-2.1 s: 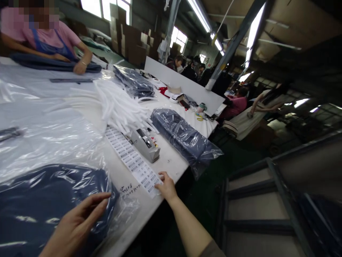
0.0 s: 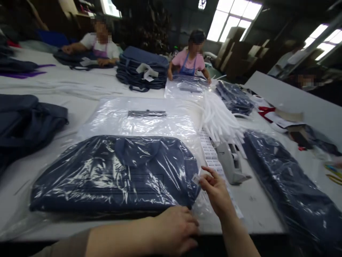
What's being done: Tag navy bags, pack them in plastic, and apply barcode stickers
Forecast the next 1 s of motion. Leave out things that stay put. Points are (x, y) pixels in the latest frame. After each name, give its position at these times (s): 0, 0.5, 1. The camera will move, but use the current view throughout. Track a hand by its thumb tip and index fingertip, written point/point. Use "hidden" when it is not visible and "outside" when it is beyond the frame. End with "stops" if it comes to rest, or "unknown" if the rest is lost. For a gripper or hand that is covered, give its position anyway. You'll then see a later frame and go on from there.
small white barcode sticker: (199, 176) (134, 159) (130, 162)
left hand: (196, 245)/(201, 237) (123, 182)/(126, 174) (122, 175)/(127, 168)
right hand: (200, 177)/(201, 168) (135, 159)/(137, 153) (134, 162)/(136, 156)

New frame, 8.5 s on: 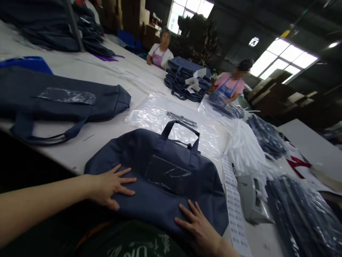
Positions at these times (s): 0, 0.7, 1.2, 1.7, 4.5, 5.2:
navy bag with handles and clear pocket: (160, 182) (167, 175) (172, 169) (175, 168) (166, 170) (163, 175)

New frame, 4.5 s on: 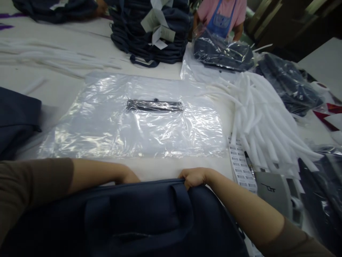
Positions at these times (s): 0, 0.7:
navy bag with handles and clear pocket: (136, 225) (126, 254)
left hand: (146, 182)/(142, 181) (113, 230)/(130, 215)
right hand: (182, 196)/(179, 195) (172, 223)/(164, 208)

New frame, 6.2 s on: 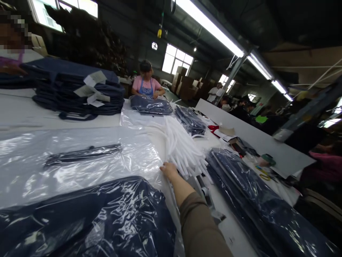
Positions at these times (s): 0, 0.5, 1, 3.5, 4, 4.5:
navy bag with handles and clear pocket: (91, 225) (91, 225) outside outside (72, 249) (112, 228)
clear plastic packing bag: (88, 214) (88, 214) outside outside outside outside
white foam strip: (165, 146) (183, 219) (29, 230) hidden hidden hidden
right hand: (161, 166)/(162, 163) outside/(192, 250) unknown

